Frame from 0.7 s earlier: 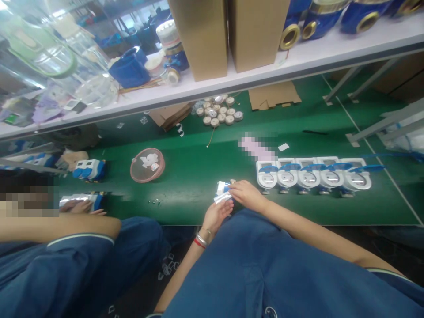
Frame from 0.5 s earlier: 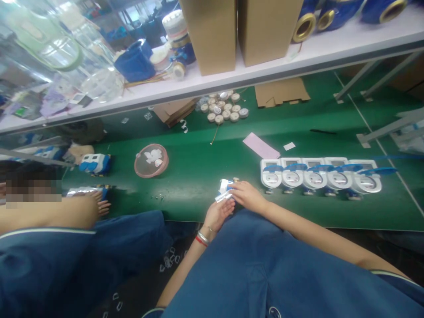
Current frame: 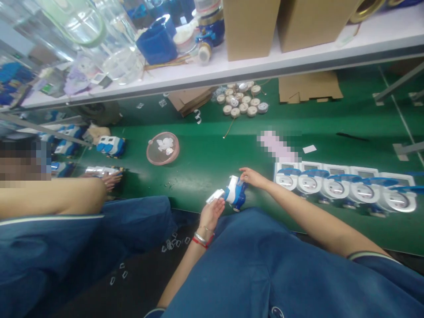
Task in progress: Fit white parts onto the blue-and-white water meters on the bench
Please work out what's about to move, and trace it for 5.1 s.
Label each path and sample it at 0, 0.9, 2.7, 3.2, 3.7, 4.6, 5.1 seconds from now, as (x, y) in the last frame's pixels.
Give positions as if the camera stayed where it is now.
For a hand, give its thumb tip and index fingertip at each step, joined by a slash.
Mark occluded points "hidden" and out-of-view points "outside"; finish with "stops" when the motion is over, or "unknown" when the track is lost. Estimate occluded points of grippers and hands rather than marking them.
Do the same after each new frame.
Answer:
blue-and-white water meter: (235, 193) (235, 193) (250, 153) stops
bunch of flat white parts: (215, 196) (210, 195) (235, 153) hidden hidden (210, 228) (233, 210)
left hand: (217, 200)/(220, 198) (214, 197)/(216, 196) (249, 152)/(244, 151) unknown
right hand: (241, 179)/(241, 180) (238, 180)/(238, 182) (273, 204)/(267, 202) unknown

